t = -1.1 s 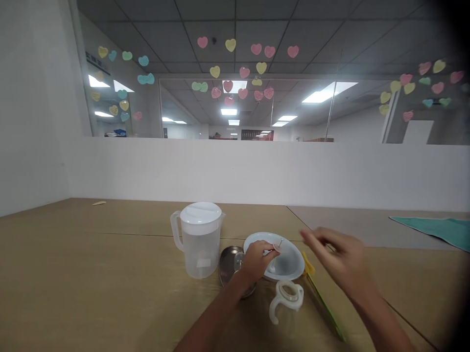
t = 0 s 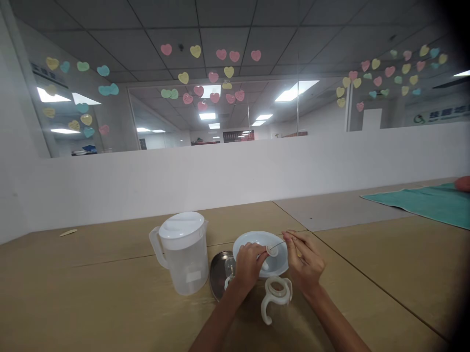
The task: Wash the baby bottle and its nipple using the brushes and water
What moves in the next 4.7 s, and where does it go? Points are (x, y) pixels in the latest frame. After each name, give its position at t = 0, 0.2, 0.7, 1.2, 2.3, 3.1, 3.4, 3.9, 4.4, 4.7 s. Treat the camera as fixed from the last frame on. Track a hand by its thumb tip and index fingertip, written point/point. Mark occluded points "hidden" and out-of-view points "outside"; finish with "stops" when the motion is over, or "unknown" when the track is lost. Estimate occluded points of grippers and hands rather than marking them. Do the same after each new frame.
clear silicone straw insert: (272, 250) (269, 249) (262, 255) (258, 233) (277, 275) (280, 284) stops
thin wire straw brush: (278, 244) (278, 245) (281, 240) (270, 243) (268, 247) (265, 254) stops
white bottle collar with nipple: (228, 284) (228, 284) (228, 284) (228, 284) (228, 284) (228, 284) (249, 247) (273, 231) (277, 242) (294, 269)
left hand: (269, 250)/(269, 256) (267, 250)/(268, 255) (258, 255)/(260, 260) (260, 239)/(263, 241) (281, 283)/(281, 280) (230, 280)/(235, 268) (243, 245)/(244, 246) (263, 234)/(265, 241) (268, 248)/(269, 243) (278, 302)/(264, 268)
right hand: (289, 240)/(282, 235) (291, 241)/(285, 236) (295, 229)/(290, 227) (279, 239)/(278, 244) (280, 240)/(279, 243) (282, 241)/(279, 240) (280, 228)/(272, 231) (273, 210)/(259, 220) (274, 239)/(270, 237) (288, 271)/(296, 262)

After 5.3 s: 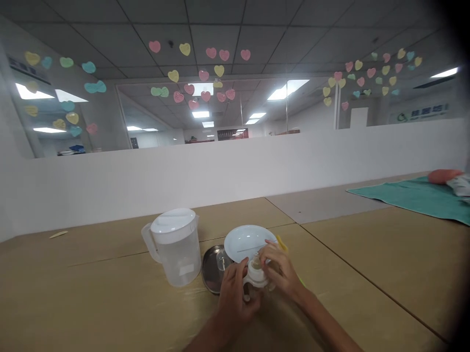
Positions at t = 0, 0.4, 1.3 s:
right hand: (261, 266)/(263, 270) (260, 268)/(260, 270) (268, 259)/(262, 267)

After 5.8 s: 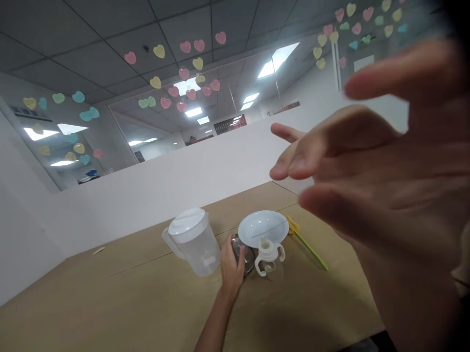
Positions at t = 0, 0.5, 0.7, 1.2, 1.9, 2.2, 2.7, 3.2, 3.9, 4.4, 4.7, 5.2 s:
clear dome bottle cap: (237, 245) (236, 250) (232, 245) (264, 244) (270, 241) (271, 240) (269, 239) (268, 239) (267, 240) (269, 238) (269, 236) (283, 214)
left hand: (240, 247)/(234, 234) (240, 251)/(239, 246) (235, 244)/(231, 242) (264, 249)/(261, 235) (273, 261)/(256, 237) (273, 258)/(260, 236) (274, 257)/(260, 236) (273, 258)/(258, 236) (274, 260)/(256, 237) stops
right hand: (287, 195)/(276, 156) (262, 210)/(260, 209) (267, 221)/(262, 224) (266, 250)/(259, 232) (272, 241)/(267, 231) (274, 238)/(270, 230) (273, 239)/(270, 231) (271, 239)/(268, 230) (267, 243)/(265, 231) (267, 239)/(266, 229) (270, 241)/(271, 225) (283, 217)/(287, 207)

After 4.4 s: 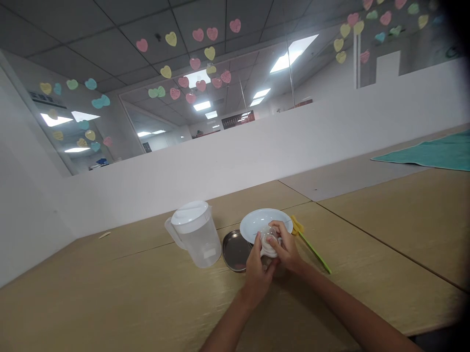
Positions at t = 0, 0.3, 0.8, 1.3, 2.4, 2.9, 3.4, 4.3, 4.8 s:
clear dome bottle cap: (271, 237) (271, 234) (288, 214) (275, 222) hidden hidden hidden hidden hidden
right hand: (269, 237)/(269, 227) (272, 239)/(274, 224) (288, 216)/(292, 207) (274, 226)/(273, 213) unknown

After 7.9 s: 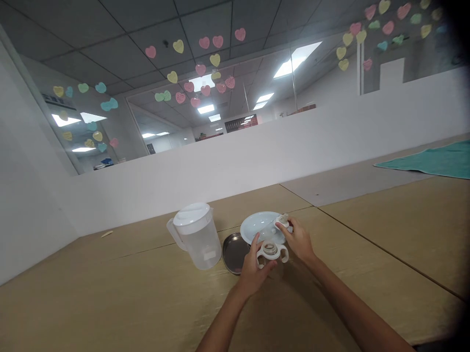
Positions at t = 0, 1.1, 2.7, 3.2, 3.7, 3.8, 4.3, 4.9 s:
translucent pitcher with white lid: (198, 236) (198, 236) (218, 225) (222, 229) (221, 229) (222, 228) (221, 230) (226, 229)
white bottle collar with nipple: (282, 223) (281, 226) (274, 233) stops
left hand: (276, 261)/(260, 232) (276, 264)/(258, 233) (229, 238)/(202, 226) (232, 243)/(216, 227) (233, 243)/(218, 227) (233, 243)/(218, 227) (230, 243)/(220, 227) (231, 247)/(207, 233)

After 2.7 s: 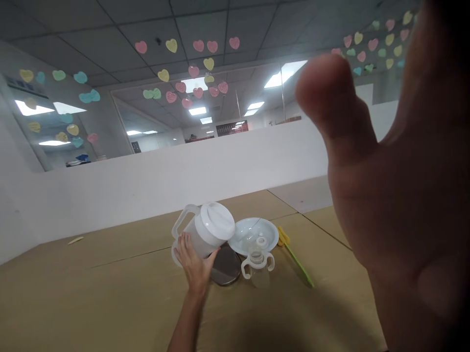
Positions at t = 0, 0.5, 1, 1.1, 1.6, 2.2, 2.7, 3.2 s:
translucent pitcher with white lid: (205, 233) (208, 237) (208, 237) (209, 237) (207, 239) (213, 238) (213, 239) (192, 236)
left hand: (215, 247)/(187, 234) (218, 252)/(203, 236) (219, 252)/(205, 235) (220, 252)/(205, 235) (217, 252)/(207, 236) (217, 257)/(193, 243) (218, 257)/(196, 246) (207, 245)/(171, 242)

